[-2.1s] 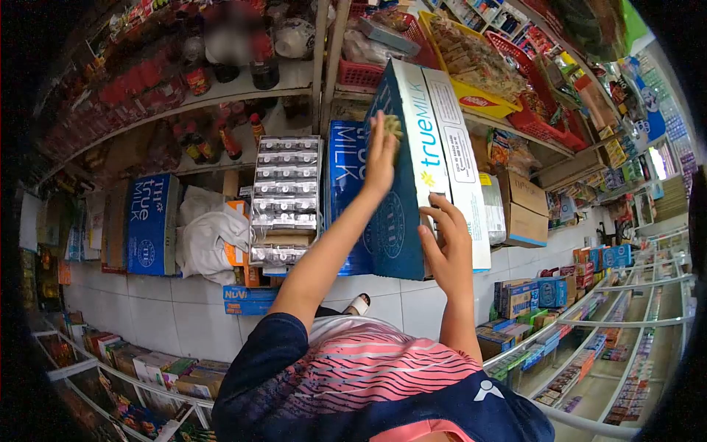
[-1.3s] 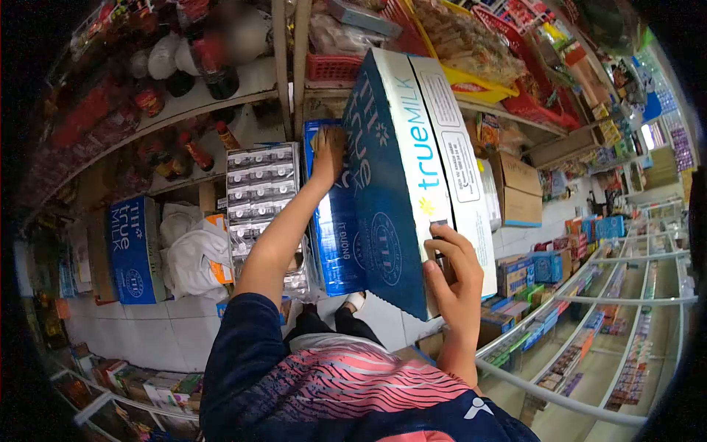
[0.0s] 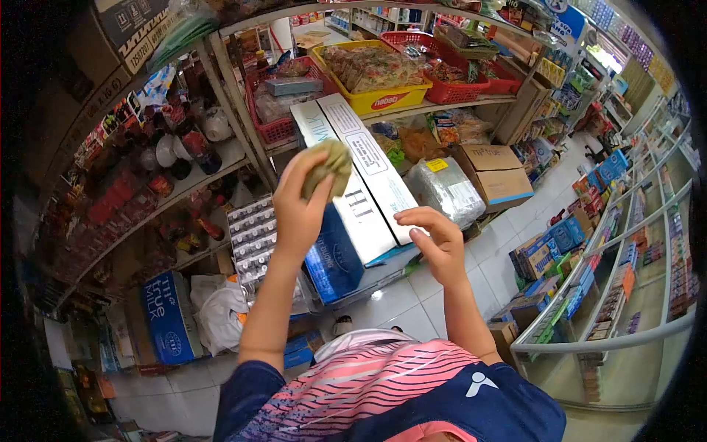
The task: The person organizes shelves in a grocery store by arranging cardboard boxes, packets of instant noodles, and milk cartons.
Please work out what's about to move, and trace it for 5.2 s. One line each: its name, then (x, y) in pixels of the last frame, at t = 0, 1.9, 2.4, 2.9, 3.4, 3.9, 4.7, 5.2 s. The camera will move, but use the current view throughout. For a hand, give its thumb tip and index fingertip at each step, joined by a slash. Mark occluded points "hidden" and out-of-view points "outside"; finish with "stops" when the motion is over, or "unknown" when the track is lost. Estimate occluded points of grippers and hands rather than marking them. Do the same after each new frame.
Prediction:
olive green cleaning cloth: (328, 168) (353, 170) (353, 170) (353, 170) (355, 196) (324, 127) (325, 175) (378, 277)

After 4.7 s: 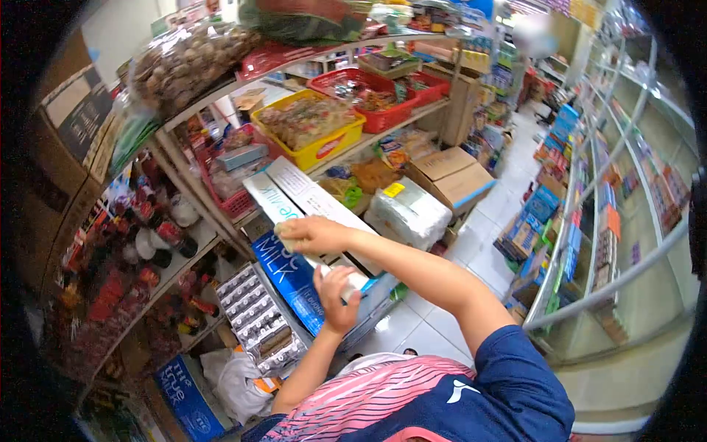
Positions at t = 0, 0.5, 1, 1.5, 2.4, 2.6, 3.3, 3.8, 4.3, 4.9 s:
olive green cleaning cloth: (288, 235) (364, 311) (425, 323) (480, 326) (512, 197) (513, 194) (480, 180) (459, 166) (452, 164) (419, 177)
left hand: (356, 288)/(347, 278) (373, 260)/(369, 233) (371, 265)/(368, 234) (439, 236)/(434, 222) (515, 200)/(507, 194) (514, 190)/(507, 185) (456, 180)/(450, 179) (433, 185)/(429, 195) stops
right hand: (295, 249)/(280, 236) (359, 320)/(357, 317) (435, 312)/(436, 312) (492, 319)/(496, 313) (531, 215)/(530, 214) (519, 195)/(520, 187) (476, 162)/(473, 162) (457, 158)/(456, 155) (452, 160)/(448, 155) (428, 176)/(419, 170)

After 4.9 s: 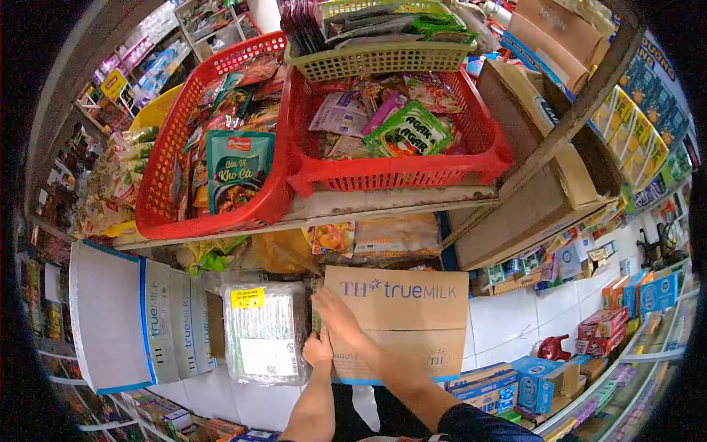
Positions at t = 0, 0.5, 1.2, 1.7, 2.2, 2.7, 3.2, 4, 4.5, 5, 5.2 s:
olive green cleaning cloth: (321, 298) (453, 293) (456, 290) (322, 284) (446, 298) (355, 317) (433, 305) (447, 339) (407, 352) (369, 356) (354, 365)
right hand: (328, 312)/(319, 295) (447, 291)/(459, 274) (453, 294)/(455, 276) (331, 292)/(328, 274) (442, 298)/(448, 280) (355, 325)/(347, 311) (425, 311)/(434, 295) (444, 343)/(451, 329) (403, 356)/(408, 341) (360, 364)/(374, 344) (383, 359)/(394, 339)

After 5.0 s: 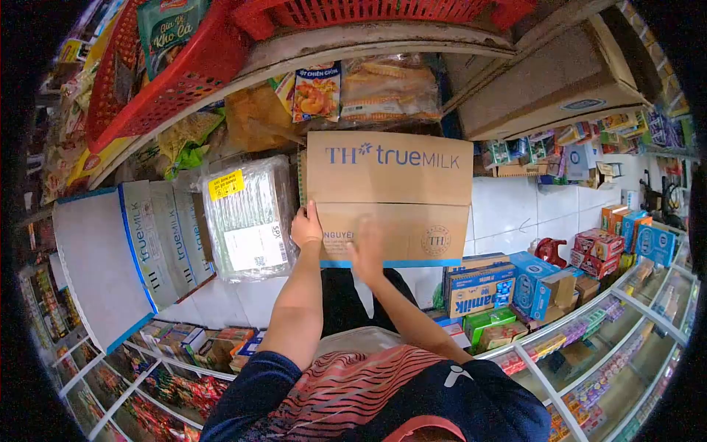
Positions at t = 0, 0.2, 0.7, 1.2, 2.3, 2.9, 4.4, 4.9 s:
olive green cleaning cloth: (363, 235) (348, 246) (348, 246) (384, 247) (435, 154) (417, 215) (290, 353) (292, 379)
left hand: (312, 201)/(306, 210) (311, 201)/(302, 208) (326, 217)/(308, 212) (396, 255)/(404, 239) (443, 167)/(448, 152) (427, 216)/(426, 197) (289, 364)/(286, 357) (274, 386)/(277, 384)
right hand: (354, 244)/(368, 221) (378, 238)/(391, 214) (437, 226)/(452, 204) (437, 226)/(451, 204) (436, 225)/(452, 204) (437, 225)/(452, 204) (329, 307)/(325, 305) (253, 353)/(254, 351)

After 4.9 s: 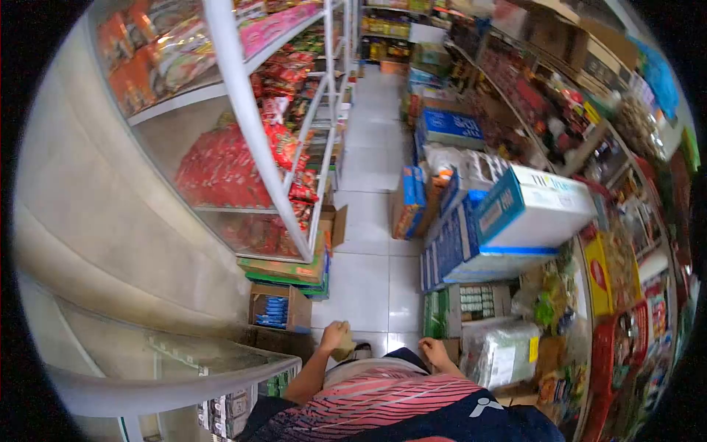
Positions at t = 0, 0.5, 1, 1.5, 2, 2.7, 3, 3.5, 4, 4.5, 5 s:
olive green cleaning cloth: (342, 343) (358, 286) (366, 175) (310, 102) (297, 117) (300, 112) (300, 113) (296, 115) (303, 97) (309, 92) (318, 76)
left hand: (346, 326)/(340, 324) (364, 280)/(363, 272) (367, 173)/(360, 164) (312, 110)/(313, 98) (311, 116)/(302, 113) (305, 111)/(296, 109) (302, 113)/(295, 111) (301, 116)/(293, 113) (308, 96)/(301, 95) (311, 85)/(303, 89) (322, 109)/(310, 103)
right hand: (424, 343)/(420, 341) (396, 270)/(392, 264) (384, 176)/(379, 174) (368, 146)/(363, 146) (319, 106)/(315, 105) (345, 59)/(344, 63) (336, 57)/(336, 62) (340, 71)/(338, 71) (316, 83)/(312, 80) (316, 83)/(312, 80) (318, 77)/(316, 75)

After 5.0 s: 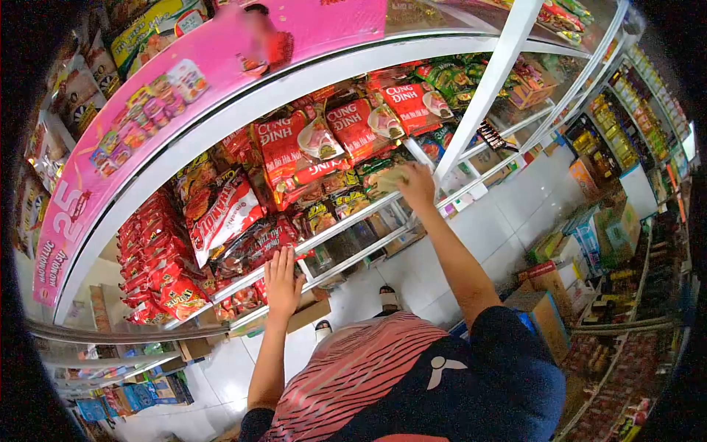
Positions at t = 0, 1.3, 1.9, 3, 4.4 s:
olive green cleaning cloth: (393, 179) (374, 204) (332, 289) (548, 283) (537, 114)
left hand: (302, 272)/(291, 249) (298, 281)/(289, 254) (316, 293)/(310, 271) (550, 273)/(548, 275) (535, 126)/(529, 112)
right hand: (392, 181)/(392, 174) (361, 211)/(365, 202) (331, 294)/(335, 282) (548, 287)/(555, 287) (539, 117)/(537, 108)

